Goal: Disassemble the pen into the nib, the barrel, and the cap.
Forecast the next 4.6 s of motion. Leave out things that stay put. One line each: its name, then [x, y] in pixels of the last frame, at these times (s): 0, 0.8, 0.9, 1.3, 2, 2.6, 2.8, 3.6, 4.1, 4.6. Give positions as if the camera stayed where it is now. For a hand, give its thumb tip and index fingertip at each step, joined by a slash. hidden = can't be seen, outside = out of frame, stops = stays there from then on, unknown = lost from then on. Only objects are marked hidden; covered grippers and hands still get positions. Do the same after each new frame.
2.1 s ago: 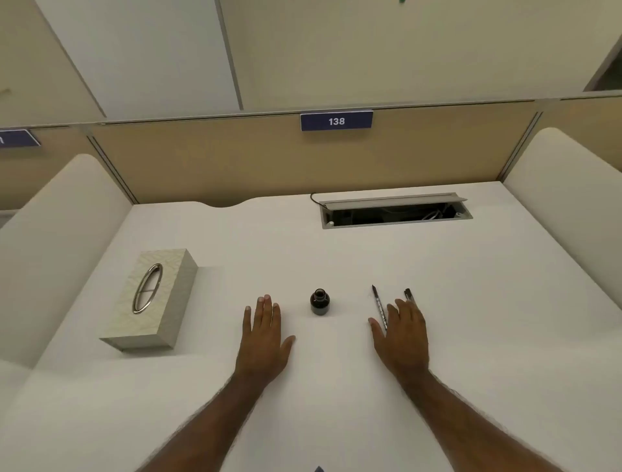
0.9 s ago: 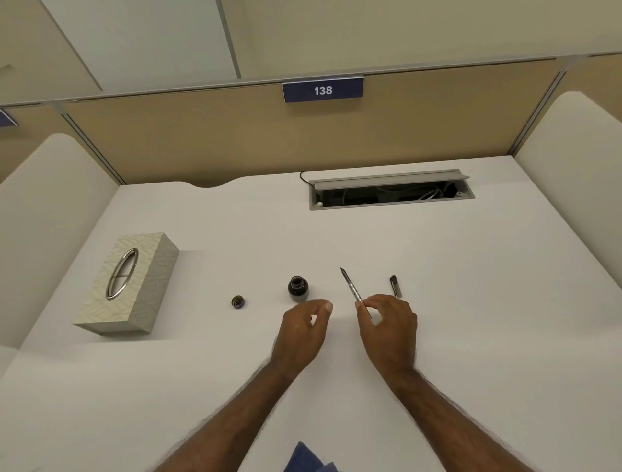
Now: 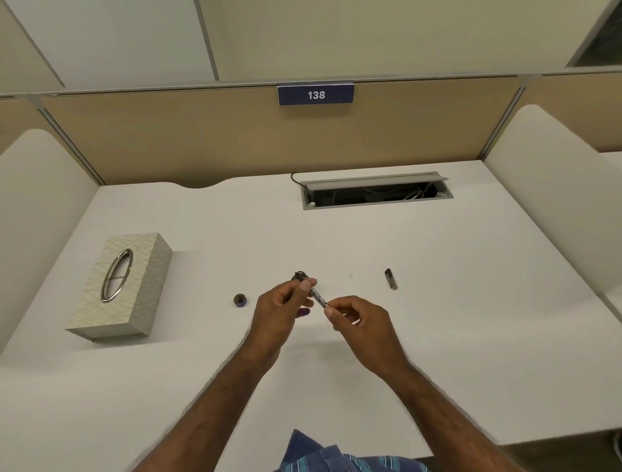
pen nib section with red-ended converter: [307, 284] [284, 283] [283, 283] [285, 281] [283, 283] [284, 285] [285, 285] [286, 287] stops
silver pen barrel: [322, 302] [303, 306] [304, 306] [304, 304] [304, 307] [304, 307] [306, 308] [307, 315] stops
left hand: [304, 284]/[314, 283] [286, 285]/[296, 285] [287, 284]/[296, 285] [286, 282]/[297, 284] [285, 285]/[295, 285] [285, 287]/[295, 287] [285, 286]/[295, 286] [284, 288]/[295, 289] stops
right hand: [329, 309]/[327, 309] [308, 318]/[308, 319] [308, 318]/[310, 314] [314, 315]/[313, 319] [314, 315]/[309, 323] [315, 318]/[314, 316] [317, 317]/[310, 320] [318, 321]/[312, 318] [319, 323]/[312, 320] [317, 329]/[313, 322]

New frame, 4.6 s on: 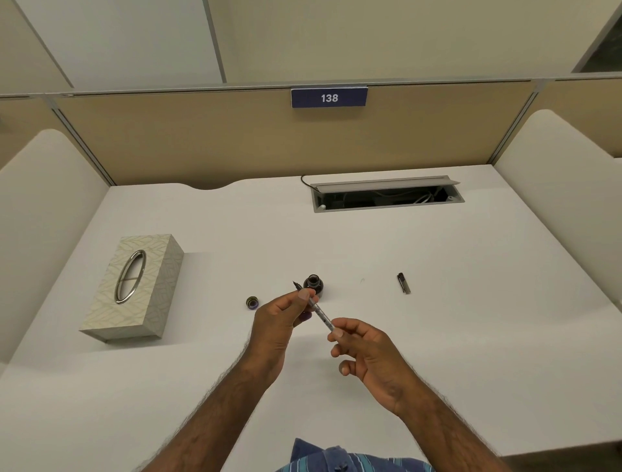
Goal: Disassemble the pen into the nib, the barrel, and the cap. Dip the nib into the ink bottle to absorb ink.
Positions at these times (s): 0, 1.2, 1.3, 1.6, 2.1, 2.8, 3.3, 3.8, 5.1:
pen nib section with red-ended converter: [304, 294] [300, 301] [302, 304] [300, 305] [300, 306] [305, 306] [307, 315] [329, 304] [313, 271]
silver pen barrel: [326, 319] [369, 294] [375, 288] [383, 285] [383, 287] [382, 296] stops
left hand: [303, 294]/[314, 296] [289, 292]/[299, 292] [291, 294]/[300, 293] [288, 296]/[299, 296] [289, 297]/[298, 297] [292, 298]/[303, 297] [294, 308]/[303, 306] [305, 328]/[309, 322] [302, 268]/[310, 269]
right hand: [336, 334]/[331, 326] [376, 307]/[376, 299] [380, 298]/[381, 293] [389, 297]/[386, 295] [382, 295]/[385, 297] [349, 303]/[348, 310] [330, 330]/[329, 334] [352, 309]/[351, 312] [321, 255]/[315, 255]

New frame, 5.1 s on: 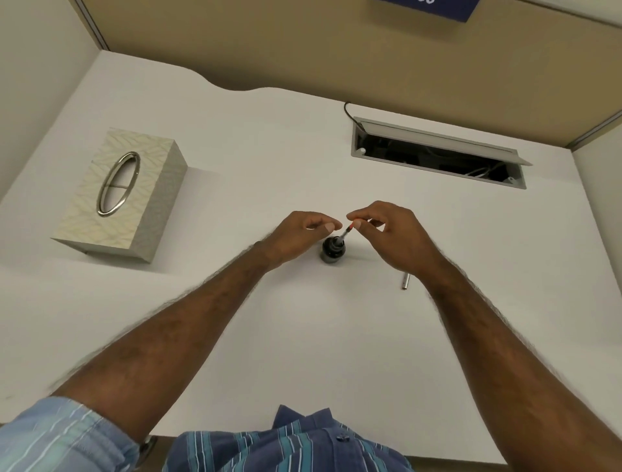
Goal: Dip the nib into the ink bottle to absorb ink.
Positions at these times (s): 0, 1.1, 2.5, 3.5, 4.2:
left hand: [329, 226]/[336, 229] [337, 234]/[345, 234] stops
right hand: [359, 221]/[350, 217] [351, 214]/[353, 220] stops

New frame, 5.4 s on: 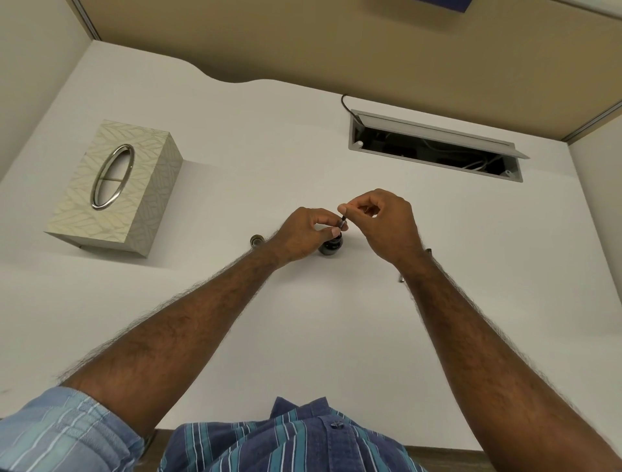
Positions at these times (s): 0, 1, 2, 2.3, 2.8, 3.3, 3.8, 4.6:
left hand: [335, 231]/[344, 228] [335, 229]/[343, 226] [337, 230]/[344, 227] [337, 231]/[344, 228] [336, 230]/[344, 228] [337, 228]/[344, 224] [315, 213]/[326, 214] [303, 227]/[314, 226]
right hand: [346, 206]/[350, 211] [350, 210]/[350, 205] [350, 211]/[349, 203] [346, 208]/[353, 211] [347, 209]/[351, 208] [352, 208]/[351, 210] [363, 208]/[361, 208] [363, 213]/[360, 212]

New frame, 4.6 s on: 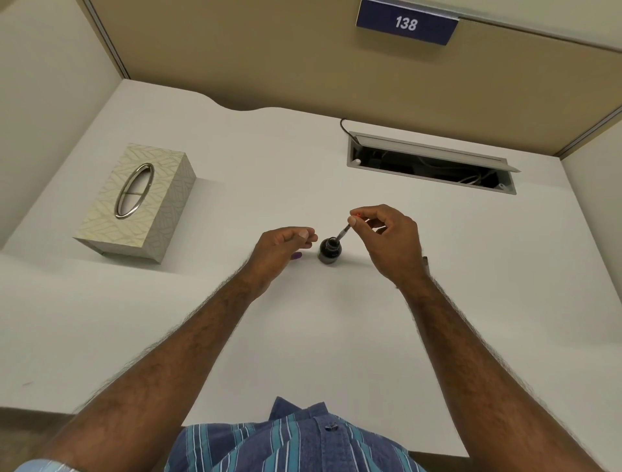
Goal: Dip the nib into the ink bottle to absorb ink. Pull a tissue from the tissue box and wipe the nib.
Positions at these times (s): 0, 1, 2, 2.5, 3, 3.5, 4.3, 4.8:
pen nib section with red-ended converter: [345, 230] [359, 236] [361, 268] [343, 279] [311, 267] [280, 248] [235, 228] [226, 228]
left hand: [301, 233]/[312, 232] [342, 246]/[345, 248] [363, 264]/[363, 269] [343, 279]/[347, 276] [306, 262]/[315, 260] [256, 231]/[268, 230] [115, 191]/[130, 192] [132, 205]/[140, 193]
right hand: [355, 218]/[353, 218] [375, 245]/[370, 247] [378, 281]/[373, 278] [352, 292]/[347, 292] [313, 273]/[310, 270] [280, 249]/[277, 248] [235, 231]/[232, 229] [227, 229]/[224, 228]

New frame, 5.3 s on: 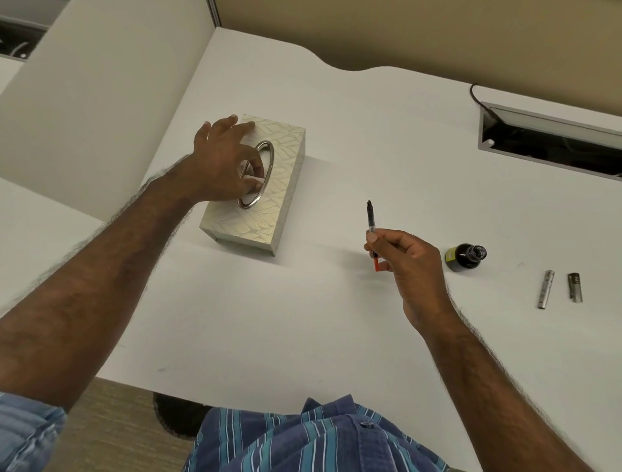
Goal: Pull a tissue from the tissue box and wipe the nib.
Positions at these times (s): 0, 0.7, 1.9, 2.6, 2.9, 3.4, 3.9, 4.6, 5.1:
pen nib section with red-ended converter: [373, 235] [379, 235] [382, 238] [381, 239] [383, 239] [420, 255] [509, 291] [562, 297] [556, 309]
white tissue: [253, 180] [254, 172] [252, 171] [250, 166] [274, 145] [338, 197] [472, 280] [515, 287] [549, 277]
left hand: [256, 187]/[255, 175] [258, 177]/[252, 172] [245, 164]/[242, 161] [231, 142]/[233, 145] [252, 119]/[249, 112] [317, 187]/[318, 180] [447, 258]/[452, 251] [496, 276]/[510, 272] [492, 254]/[543, 265]
right hand: [374, 237]/[371, 235] [380, 239]/[377, 236] [382, 240]/[379, 240] [381, 242]/[378, 241] [384, 242]/[380, 241] [423, 260]/[420, 256] [510, 300]/[502, 288] [565, 305]/[553, 294] [558, 315]/[555, 309]

